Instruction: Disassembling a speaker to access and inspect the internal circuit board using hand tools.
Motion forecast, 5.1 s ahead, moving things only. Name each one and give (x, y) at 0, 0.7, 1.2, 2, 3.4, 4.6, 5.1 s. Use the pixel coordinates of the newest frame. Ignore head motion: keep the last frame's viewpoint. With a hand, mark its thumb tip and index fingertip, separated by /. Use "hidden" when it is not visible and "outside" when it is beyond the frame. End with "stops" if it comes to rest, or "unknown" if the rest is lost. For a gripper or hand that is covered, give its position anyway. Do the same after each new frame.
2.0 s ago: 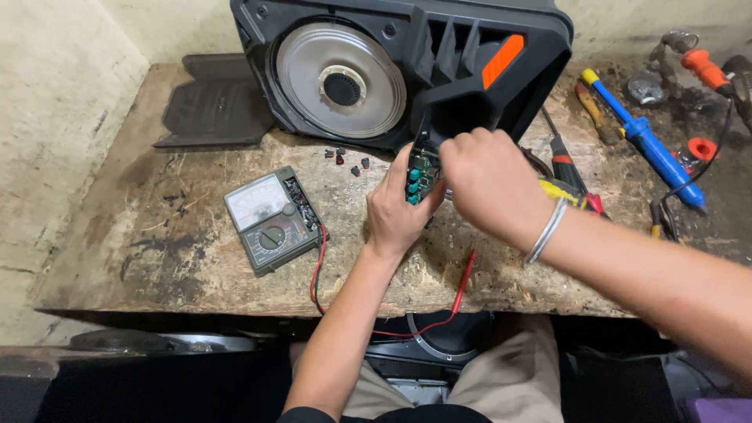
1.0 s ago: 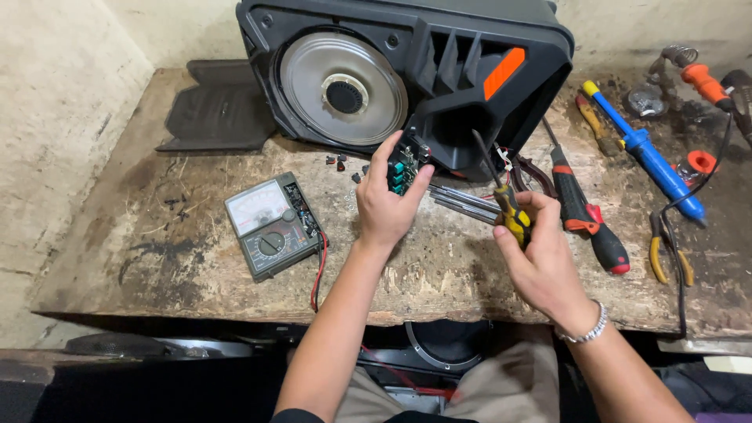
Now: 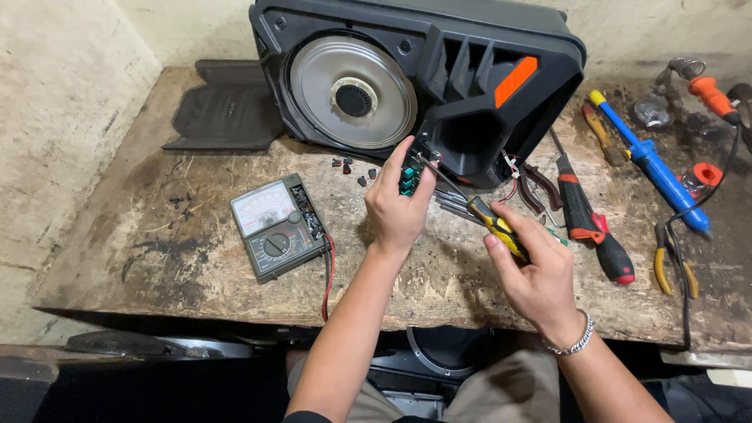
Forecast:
black control panel with green circuit board: (416, 167) (428, 171) (437, 169) (448, 168) (415, 174) (340, 193) (376, 189)
yellow and black screwdriver: (493, 223) (500, 205) (508, 194) (575, 228) hidden hidden (472, 245)
left hand: (431, 164)/(412, 140) (442, 173)/(423, 146) (445, 174)/(431, 147) (462, 176)/(443, 147) (427, 174)/(410, 152) (277, 167)/(307, 154) (340, 167)/(367, 157)
right hand: (487, 235)/(490, 204) (506, 217)/(502, 191) (507, 204)/(516, 191) (485, 183)/(500, 186) (422, 173)/(425, 163) (385, 221)/(382, 205) (453, 247)/(458, 230)

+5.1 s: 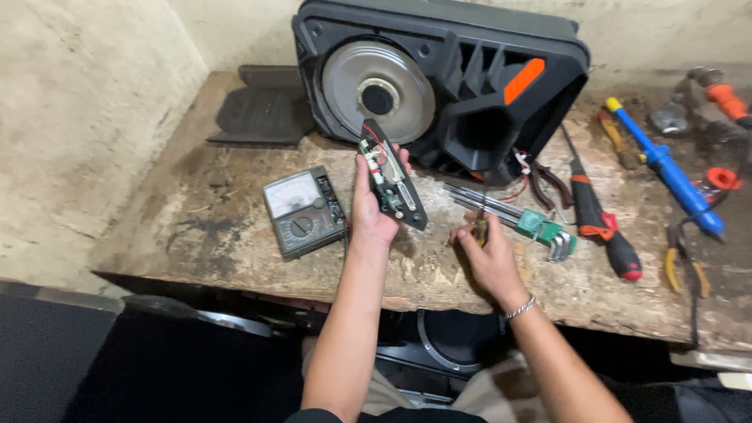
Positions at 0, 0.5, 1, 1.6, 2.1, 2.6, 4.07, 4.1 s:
black control panel with green circuit board: (392, 176) (411, 177) (413, 179) (414, 177) (413, 177) (429, 177) (417, 168) (416, 168)
yellow and black screwdriver: (479, 229) (486, 257) (470, 259) (469, 256) (469, 256) (478, 252) (472, 234) (472, 233)
left hand: (361, 155)/(385, 147) (418, 169)/(414, 163) (425, 173)/(418, 169) (427, 172)/(418, 166) (427, 173)/(419, 167) (422, 169)/(425, 157) (422, 175)/(413, 163) (420, 175)/(412, 163)
right hand: (462, 232)/(467, 216) (475, 266)/(472, 245) (464, 263)/(458, 250) (465, 264)/(461, 251) (465, 264)/(459, 251) (476, 241)/(460, 257) (472, 250)/(473, 242) (473, 252)/(471, 238)

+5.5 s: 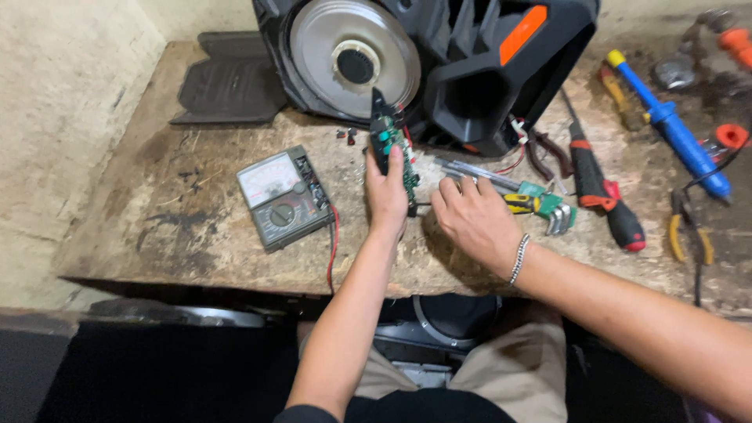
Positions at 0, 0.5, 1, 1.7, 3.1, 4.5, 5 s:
black control panel with green circuit board: (392, 147) (400, 145) (397, 148) (378, 146) (403, 155) (418, 176) (430, 181)
left hand: (395, 148)/(376, 137) (402, 149)/(391, 140) (401, 148)/(387, 138) (386, 146)/(368, 136) (386, 150)/(394, 127) (396, 157)/(401, 144) (432, 175)/(431, 148)
right hand: (446, 206)/(446, 203) (438, 206)/(443, 204) (435, 212)/(439, 210) (412, 202)/(413, 197) (446, 165)/(439, 148) (437, 178)/(439, 157) (443, 173)/(436, 160)

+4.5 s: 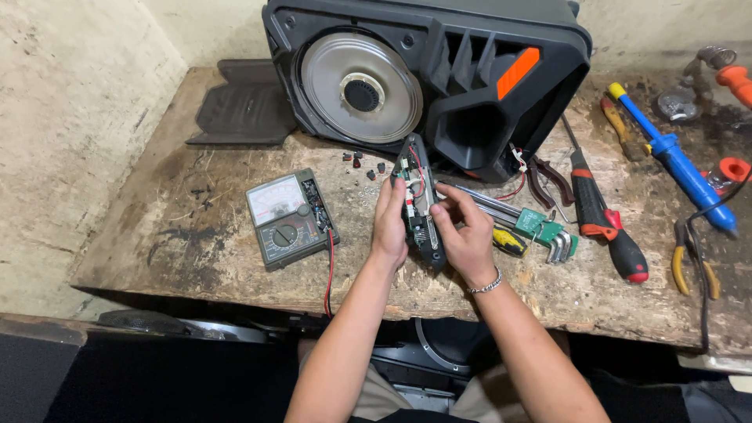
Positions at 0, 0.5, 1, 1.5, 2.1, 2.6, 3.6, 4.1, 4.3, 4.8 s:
black control panel with green circuit board: (418, 202) (429, 209) (433, 213) (435, 215) (433, 210) (407, 191) (406, 198) (404, 201) stops
left hand: (397, 184)/(403, 171) (431, 203)/(431, 177) (439, 210)/(429, 178) (442, 210)/(431, 176) (434, 205)/(424, 172) (397, 183)/(406, 165) (367, 182)/(419, 183) (362, 183)/(398, 174) (361, 186)/(395, 176) (355, 183)/(390, 191)
right hand: (436, 205)/(438, 185) (441, 201)/(434, 189) (443, 204)/(441, 200) (445, 202)/(447, 204) (462, 193)/(457, 188) (405, 235)/(420, 218) (436, 214)/(432, 207) (436, 213)/(430, 212) (433, 214)/(427, 214) (424, 222)/(421, 216)

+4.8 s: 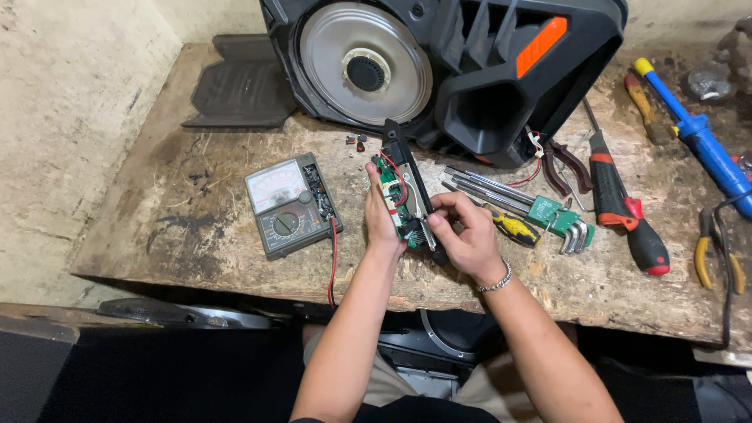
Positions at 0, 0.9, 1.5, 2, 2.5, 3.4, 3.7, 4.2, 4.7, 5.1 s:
black control panel with green circuit board: (407, 193) (394, 172) (385, 181) (401, 183) (405, 174) (402, 180) (421, 198) (432, 196) stops
left hand: (359, 169)/(395, 178) (354, 171)/(394, 152) (341, 172)/(396, 145) (367, 171)/(405, 149) (427, 178)/(403, 158) (394, 164)/(391, 147) (397, 167)/(417, 153) (409, 170)/(416, 170) (412, 169)/(416, 175) (410, 170)/(422, 178)
right hand: (432, 212)/(429, 205) (430, 203)/(431, 186) (451, 197)/(442, 179) (428, 201)/(427, 194) (434, 198)/(435, 194) (423, 207)/(431, 192) (440, 194)/(444, 176) (451, 191)/(456, 176) (431, 198)/(446, 179) (452, 189)/(454, 166)

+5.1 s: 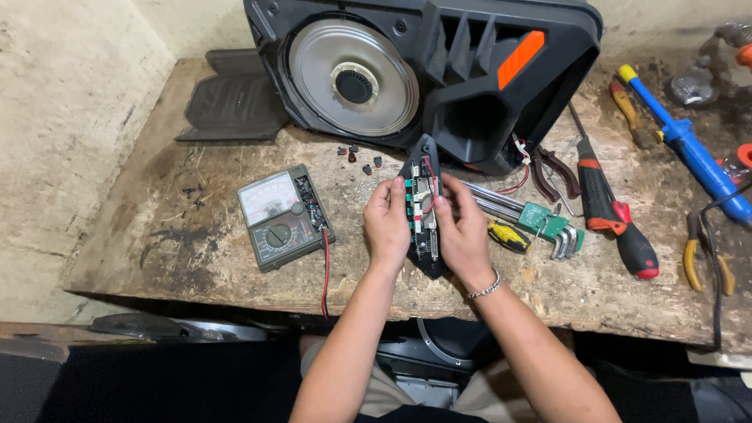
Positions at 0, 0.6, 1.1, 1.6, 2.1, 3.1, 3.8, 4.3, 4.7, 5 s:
black control panel with green circuit board: (423, 206) (425, 202) (403, 187) (414, 182) (458, 169) (446, 170) (427, 174) (428, 174) stops
left hand: (399, 180)/(411, 188) (399, 182)/(413, 185) (378, 181)/(380, 179) (400, 183)/(406, 162) (464, 223)/(433, 199) (440, 210)/(416, 222) (400, 193)/(415, 170) (407, 196)/(411, 171) (404, 190)/(410, 175) (410, 187)/(414, 176)
right hand: (440, 199)/(442, 176) (448, 201)/(442, 181) (400, 230)/(421, 216) (435, 207)/(436, 206) (470, 199)/(463, 196) (446, 200)/(438, 193) (440, 206)/(436, 206) (444, 206)/(436, 202) (426, 214)/(429, 198) (428, 213)/(431, 200)

